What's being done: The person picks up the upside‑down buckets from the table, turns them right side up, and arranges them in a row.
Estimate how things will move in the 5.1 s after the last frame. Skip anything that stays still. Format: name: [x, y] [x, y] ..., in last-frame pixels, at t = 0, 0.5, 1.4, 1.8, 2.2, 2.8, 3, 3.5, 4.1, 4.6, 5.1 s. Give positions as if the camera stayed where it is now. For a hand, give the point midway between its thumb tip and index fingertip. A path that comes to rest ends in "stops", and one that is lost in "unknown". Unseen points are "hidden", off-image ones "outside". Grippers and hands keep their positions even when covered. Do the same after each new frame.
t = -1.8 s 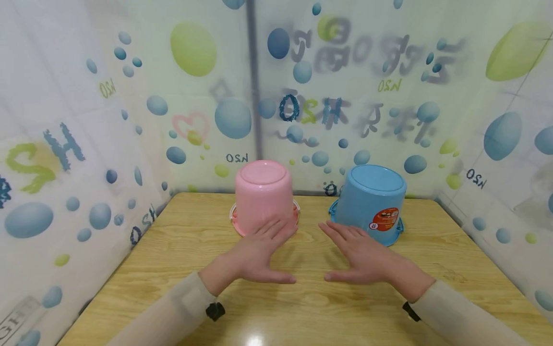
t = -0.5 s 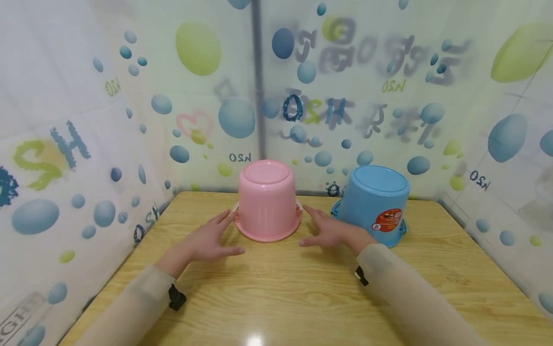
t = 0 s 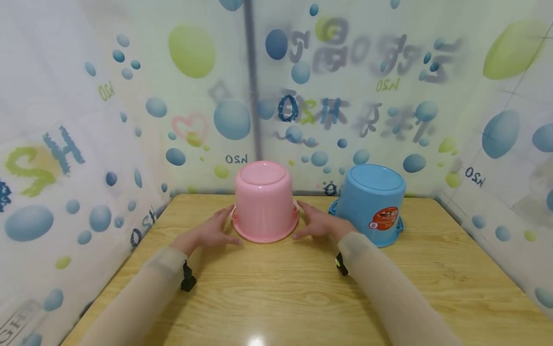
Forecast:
pink plastic bucket: [264, 201] [264, 201] [262, 201] [259, 198] [258, 196] [258, 188] [257, 182] [254, 172] [257, 170] stops
left hand: [234, 222] [235, 218] [236, 218] [230, 217] [228, 216] [225, 210] [224, 206] [219, 198] [220, 198] [218, 194] [217, 189]
right hand: [290, 217] [285, 216] [282, 216] [280, 213] [281, 212] [283, 206] [284, 205] [284, 203] [288, 197] unknown

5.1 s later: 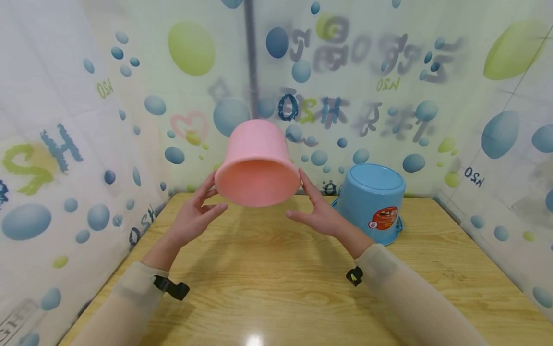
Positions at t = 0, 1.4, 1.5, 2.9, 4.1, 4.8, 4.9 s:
pink plastic bucket: [257, 165] [266, 186] [266, 188] [265, 199] [260, 189] stops
left hand: [216, 188] [227, 186] [227, 185] [233, 186] [230, 179] [225, 180] [222, 180]
right hand: [289, 190] [295, 179] [296, 178] [295, 181] [289, 171] [292, 172] [293, 174]

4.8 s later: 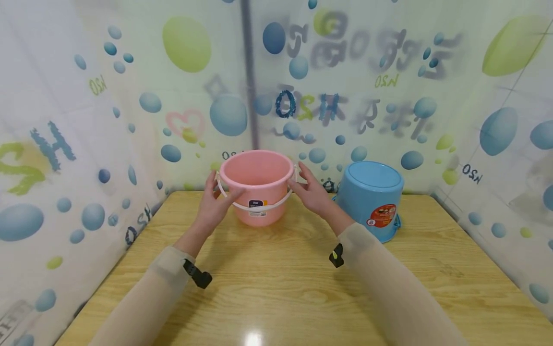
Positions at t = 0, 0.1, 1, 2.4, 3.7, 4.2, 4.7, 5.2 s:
left hand: [222, 178] [219, 179] [222, 197] [306, 245] [331, 214] [335, 213] stops
right hand: [290, 170] [291, 172] [309, 210] [356, 248] [395, 224] [390, 223] stops

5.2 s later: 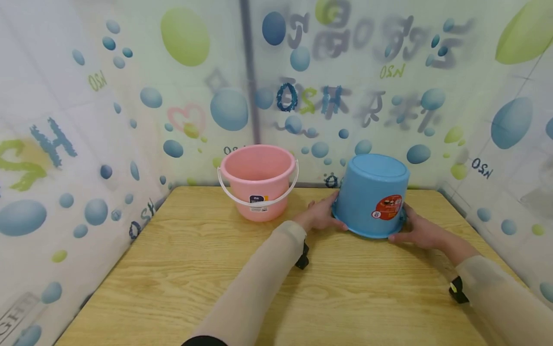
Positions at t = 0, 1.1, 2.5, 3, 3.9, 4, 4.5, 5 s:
blue plastic bucket: [372, 195] [369, 180] [368, 182] [365, 185] [363, 187] [363, 189] [364, 200] [361, 203]
left hand: [339, 207] [336, 192] [328, 182] [324, 188] [325, 182] [325, 181] [328, 183] [326, 186]
right hand: [391, 218] [395, 204] [396, 189] [398, 197] [400, 195] [400, 194] [402, 192] [396, 194]

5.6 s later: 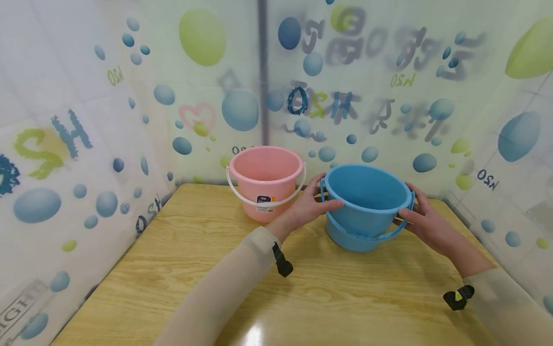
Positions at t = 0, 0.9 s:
blue plastic bucket: [365, 206] [360, 194]
left hand: [329, 185] [323, 173]
right hand: [396, 195] [391, 184]

